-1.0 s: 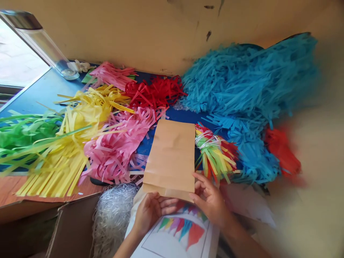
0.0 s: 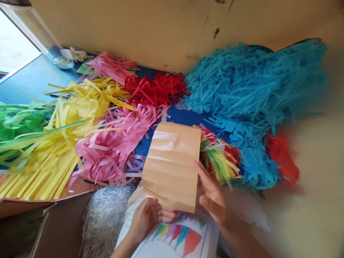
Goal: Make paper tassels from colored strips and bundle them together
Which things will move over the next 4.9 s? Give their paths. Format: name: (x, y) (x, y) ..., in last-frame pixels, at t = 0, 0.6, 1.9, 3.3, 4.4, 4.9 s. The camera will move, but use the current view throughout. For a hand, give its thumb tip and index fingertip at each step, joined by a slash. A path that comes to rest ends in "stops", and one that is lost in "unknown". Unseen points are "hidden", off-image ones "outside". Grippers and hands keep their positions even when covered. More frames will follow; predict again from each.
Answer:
tan sticker backing sheet: (173, 166) (173, 168) (172, 172) (154, 103) stops
white package printed with tassels: (175, 238) (175, 238) (175, 238) (175, 238) (164, 184) (170, 176)
right hand: (203, 198)/(194, 163) (200, 208)/(194, 167) (193, 199)/(190, 173) (204, 256)/(186, 199) (220, 218)/(212, 206) (218, 200)/(200, 190)

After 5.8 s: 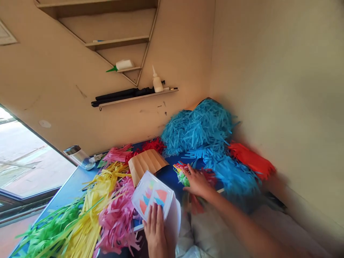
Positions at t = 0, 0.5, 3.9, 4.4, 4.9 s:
multicolored tassel bundle: (192, 179) (193, 219) hidden hidden hidden
white package printed with tassels: (154, 199) (157, 193) (189, 220) (185, 222) (183, 194)
left hand: (161, 226)/(159, 206) (168, 214)/(166, 196) (160, 198)/(160, 198) (159, 213)/(160, 216) (169, 230)/(166, 210)
right hand: (186, 187)/(182, 167) (198, 227)/(191, 198) unknown

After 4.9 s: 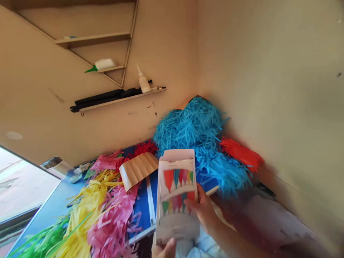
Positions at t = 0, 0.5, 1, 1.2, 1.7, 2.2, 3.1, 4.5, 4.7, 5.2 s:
white package printed with tassels: (178, 199) (176, 219) (179, 219) (178, 220) (179, 221) (179, 219) (178, 224) (180, 216) stops
left hand: (166, 239)/(161, 218) (175, 232)/(170, 225) (173, 224)/(167, 214) (156, 218)/(148, 204) (157, 203)/(160, 204) (158, 200)/(155, 194) (161, 206)/(161, 202) (171, 185)/(174, 185) (170, 185)/(173, 184) (173, 184)/(173, 196)
right hand: (187, 202)/(188, 183) (185, 213)/(181, 195) (187, 198)/(187, 183) (187, 200)/(186, 185) (187, 201)/(184, 191) (185, 195)/(181, 188) (179, 191)/(178, 191) (177, 179)/(175, 181) (179, 181)/(174, 182) (180, 182)/(177, 184)

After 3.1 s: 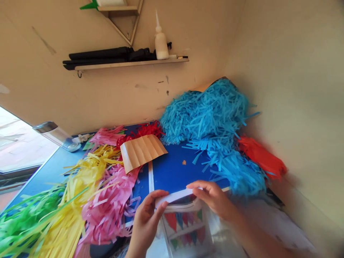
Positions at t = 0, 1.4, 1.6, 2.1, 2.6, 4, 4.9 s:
white package printed with tassels: (185, 226) (185, 213) (187, 214) (187, 214) (187, 215) (190, 237) (197, 228)
left hand: (165, 201)/(164, 194) (178, 177)/(180, 176) (176, 177)/(178, 175) (180, 177)/(177, 189) (180, 179)/(180, 186) (173, 204)/(173, 195) (193, 204)/(189, 193)
right hand: (191, 190)/(186, 187) (185, 172)/(181, 173) (187, 175)/(180, 174) (188, 176)/(183, 177) (184, 177)/(183, 179) (178, 206)/(179, 209) (197, 214)/(194, 207)

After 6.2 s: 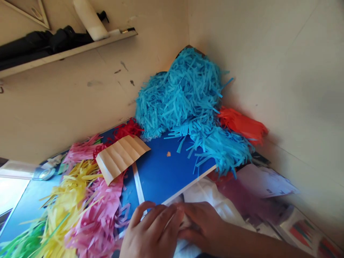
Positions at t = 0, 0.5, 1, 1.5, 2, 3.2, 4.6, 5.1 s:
tan sticker backing sheet: (122, 158) (122, 158) (122, 158) (122, 158) (122, 158) (154, 160) (150, 174) (148, 156)
white package printed with tassels: (181, 225) (181, 227) (177, 224) (169, 217) (158, 209) (133, 240) (133, 240) (156, 222)
left hand: (174, 222)/(182, 214) (174, 223)/(181, 220) (161, 216)/(168, 206) (151, 194)/(155, 193) (146, 196)/(151, 196) (112, 180)/(111, 169) (126, 171)/(138, 168) (150, 190)/(147, 179)
right hand: (179, 240)/(170, 209) (179, 247)/(172, 213) (184, 204)/(179, 197) (174, 179)/(174, 178) (139, 167)/(132, 157) (154, 146)/(155, 142) (141, 199)/(140, 203) (172, 187)/(170, 160)

